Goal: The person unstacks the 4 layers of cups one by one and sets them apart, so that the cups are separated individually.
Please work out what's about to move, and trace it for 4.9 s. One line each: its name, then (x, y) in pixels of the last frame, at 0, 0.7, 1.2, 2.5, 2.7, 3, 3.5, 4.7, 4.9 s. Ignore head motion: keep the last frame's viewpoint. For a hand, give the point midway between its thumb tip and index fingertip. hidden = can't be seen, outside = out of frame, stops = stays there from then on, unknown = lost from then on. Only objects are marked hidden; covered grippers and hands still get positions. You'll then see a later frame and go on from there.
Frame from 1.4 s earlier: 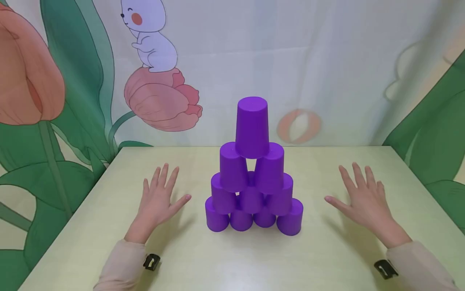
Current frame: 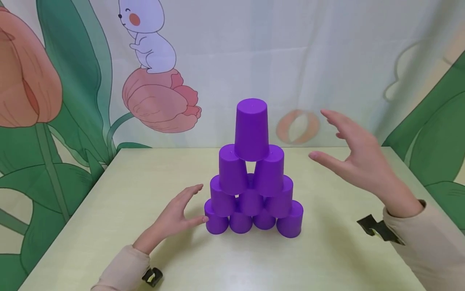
purple plastic cup: (251, 129) (251, 129) (250, 130) (299, 117) (312, 117) (327, 119) (341, 129) (337, 156) (338, 160)
left hand: (207, 196) (216, 198) (218, 201) stops
right hand: (308, 135) (272, 122) (251, 124) (301, 111) (313, 111) (327, 112) (338, 122) (331, 149) (331, 152)

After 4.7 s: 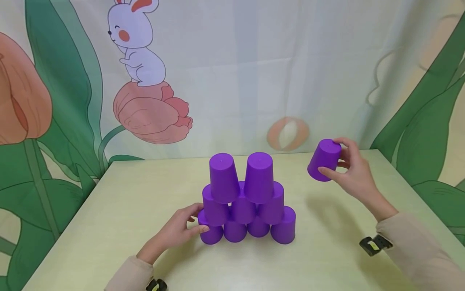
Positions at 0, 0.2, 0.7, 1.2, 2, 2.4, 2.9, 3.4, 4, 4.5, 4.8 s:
purple plastic cup: (325, 160) (326, 164) (327, 169) (326, 177) (324, 185) (323, 189) stops
right hand: (319, 153) (320, 156) (322, 161) (321, 167) (321, 172) (323, 160) (324, 148) (314, 144) (298, 144) (279, 153) (268, 159)

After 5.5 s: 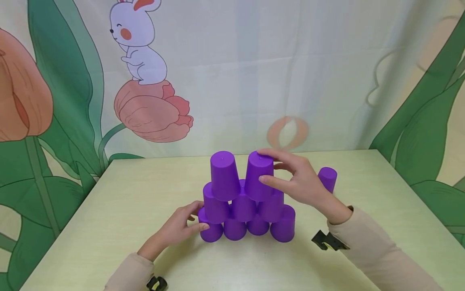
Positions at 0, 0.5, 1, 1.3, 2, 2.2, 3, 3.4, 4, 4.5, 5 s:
purple plastic cup: (259, 176) (268, 174) (286, 170) (298, 168) (322, 165) (330, 164) (356, 165) (357, 166) (359, 170) (356, 174) (352, 178)
right hand: (258, 164) (267, 162) (285, 158) (296, 157) (321, 155) (330, 155) (352, 156) (353, 157) (353, 159) (350, 163) (346, 168)

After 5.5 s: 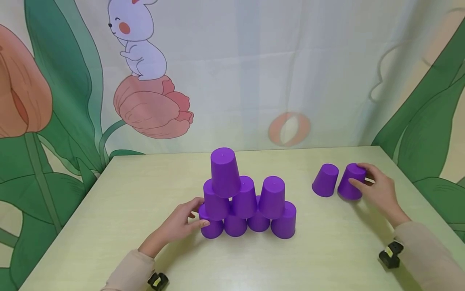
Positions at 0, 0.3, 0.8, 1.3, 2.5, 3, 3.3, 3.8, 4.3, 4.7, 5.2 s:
right hand: (344, 168) (343, 170) (344, 174) (347, 170) (327, 163) (310, 163) (301, 163) (285, 165) (268, 165) (257, 164) (243, 165)

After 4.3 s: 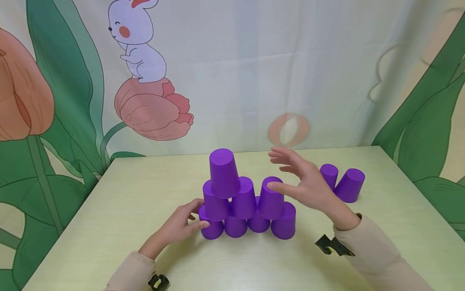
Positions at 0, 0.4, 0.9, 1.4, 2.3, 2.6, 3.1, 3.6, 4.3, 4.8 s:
purple plastic cup: (225, 173) (225, 173) (225, 173) (225, 173) (224, 173) (226, 172) (232, 172) (244, 172) (264, 173) (276, 174)
right hand: (267, 165) (256, 164) (242, 165) (232, 165) (223, 167) (224, 166) (231, 167) (241, 167) (260, 167) (273, 168)

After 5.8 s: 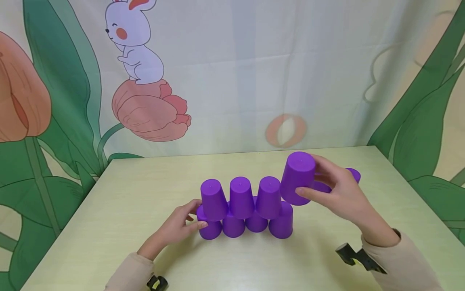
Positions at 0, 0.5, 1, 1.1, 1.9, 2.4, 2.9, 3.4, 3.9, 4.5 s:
purple plastic cup: (298, 178) (308, 182) (317, 186) (319, 187) (348, 195) (364, 190) (375, 185) (378, 181) (375, 184) (372, 188)
right hand: (292, 172) (301, 175) (310, 178) (312, 179) (340, 186) (355, 182) (364, 177) (368, 174) (365, 177) (363, 182)

